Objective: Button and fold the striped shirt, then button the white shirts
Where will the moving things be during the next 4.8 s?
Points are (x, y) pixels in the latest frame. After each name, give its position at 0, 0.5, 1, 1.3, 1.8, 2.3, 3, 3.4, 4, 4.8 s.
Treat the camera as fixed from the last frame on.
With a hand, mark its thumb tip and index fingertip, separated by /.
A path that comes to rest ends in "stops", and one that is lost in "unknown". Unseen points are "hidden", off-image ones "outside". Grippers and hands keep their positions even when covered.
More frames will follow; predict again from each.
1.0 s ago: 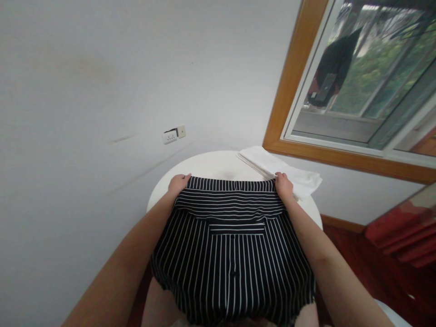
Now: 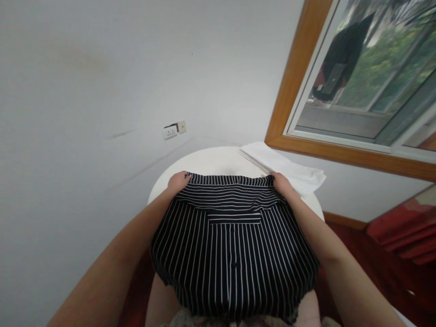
black shirt with white stripes: (234, 238) (231, 232) (231, 233) (230, 228) (229, 219) (228, 213) (231, 212) (233, 207) (232, 207) (231, 218)
left hand: (191, 176)/(188, 178) (189, 169)/(187, 170) (218, 203)/(216, 192) (217, 199)/(214, 189) (218, 190)/(215, 182) stops
right hand: (277, 180)/(271, 173) (270, 172)/(268, 168) (246, 204)/(246, 193) (243, 200)/(244, 189) unknown

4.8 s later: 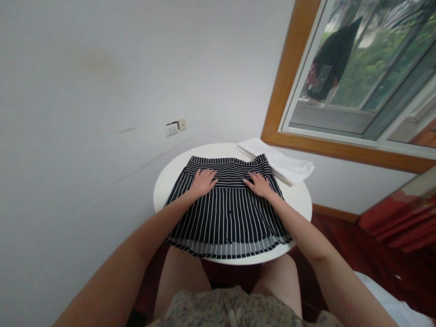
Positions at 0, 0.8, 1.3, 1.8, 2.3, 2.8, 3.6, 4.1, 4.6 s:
black shirt with white stripes: (228, 202) (229, 197) (228, 195) (230, 184) (235, 170) (227, 172) (226, 181) stops
left hand: (218, 179)/(217, 171) (218, 232)/(223, 228) (201, 231)/(204, 222) (190, 201)/(199, 195) (212, 148)/(212, 143) (218, 166)/(217, 161) (207, 173)/(206, 165) (190, 172)/(179, 171) (197, 176)/(193, 176)
right hand: (245, 180)/(249, 173) (255, 237)/(244, 222) (280, 224)/(267, 217) (287, 195)/(281, 193) (265, 152)/(267, 151) (236, 173)/(238, 167) (241, 180)/(242, 174) (267, 175)/(276, 175) (262, 176)/(265, 178)

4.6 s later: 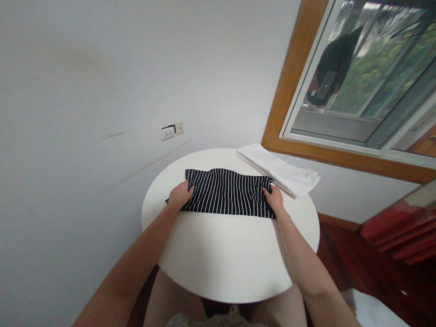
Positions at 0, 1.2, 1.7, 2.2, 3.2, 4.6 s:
black shirt with white stripes: (226, 193) (295, 185) (276, 163) (278, 164) stops
left hand: (193, 187)/(189, 186) (259, 146)/(259, 149) unknown
right hand: (264, 187)/(267, 189) (344, 154)/(342, 153) (303, 165)/(304, 164) (300, 174)/(311, 166) (272, 193)/(267, 193) (241, 203)/(244, 192)

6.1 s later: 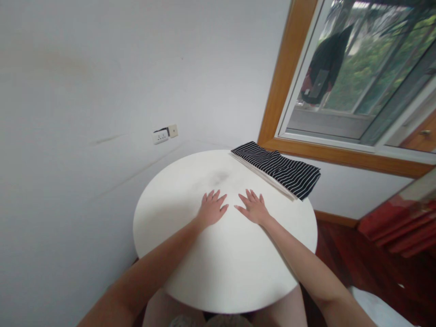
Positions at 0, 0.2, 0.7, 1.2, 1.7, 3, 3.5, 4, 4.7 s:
black shirt with white stripes: (276, 168) (276, 168) (276, 168) (274, 166) (275, 162) (228, 197) (226, 198) (232, 205) (231, 216)
left hand: (227, 206)/(227, 195) (227, 206)/(227, 195) (227, 206)/(226, 196) (216, 194)/(220, 191) (215, 194)/(219, 194) (207, 193)/(205, 189) (211, 189)/(211, 176) (218, 204)/(224, 191) (209, 209)/(224, 206)
right hand: (238, 207)/(240, 195) (238, 207)/(240, 195) (237, 207)/(240, 195) (266, 172)/(269, 163) (271, 158)/(271, 160) (244, 183)/(245, 176) (242, 199)/(233, 195) (243, 196)/(239, 195) (245, 203)/(244, 204)

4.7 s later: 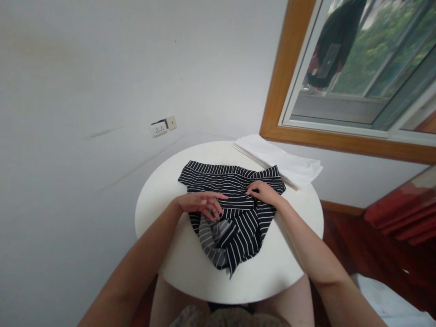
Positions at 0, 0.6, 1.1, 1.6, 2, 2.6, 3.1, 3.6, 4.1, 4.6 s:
black shirt with white stripes: (232, 209) (233, 210) (238, 213) (243, 226) (244, 230) (240, 230) (241, 229) (242, 228) (241, 222) (241, 222)
left hand: (208, 202)/(224, 198) (220, 200)/(224, 190) (216, 187)/(217, 185) (219, 172)/(218, 176) (228, 182)/(235, 179) (228, 185)/(233, 186) (231, 186)/(235, 187) (234, 186)/(234, 187) (222, 173)/(223, 174) (237, 186)/(241, 180)
right hand: (247, 195)/(246, 196) (251, 181)/(251, 185) (262, 173)/(259, 177) (261, 169)/(257, 170) (240, 183)/(235, 179) (238, 187)/(235, 187) (241, 182)/(239, 184) (240, 183)/(238, 185) (259, 174)/(256, 173) (258, 174)/(256, 175)

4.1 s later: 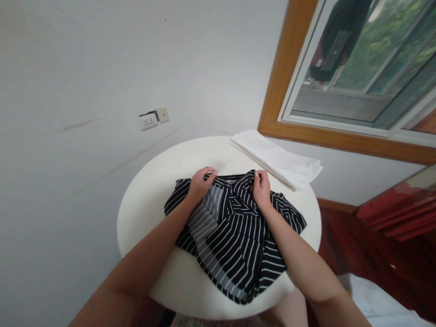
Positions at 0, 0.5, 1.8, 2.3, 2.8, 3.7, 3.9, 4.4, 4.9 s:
left hand: (216, 173)/(217, 173) (232, 188)/(236, 181) (235, 189)/(235, 187) (233, 187)/(234, 186) (225, 178)/(227, 179) (206, 167)/(209, 160) (221, 176)/(224, 173) (237, 191)/(241, 193) (240, 194)/(241, 191)
right hand: (256, 175)/(253, 174) (255, 175)/(253, 176) (258, 174)/(258, 181) (255, 175)/(255, 180) (267, 173)/(265, 180) (247, 182)/(240, 182) (245, 180)/(241, 184) stops

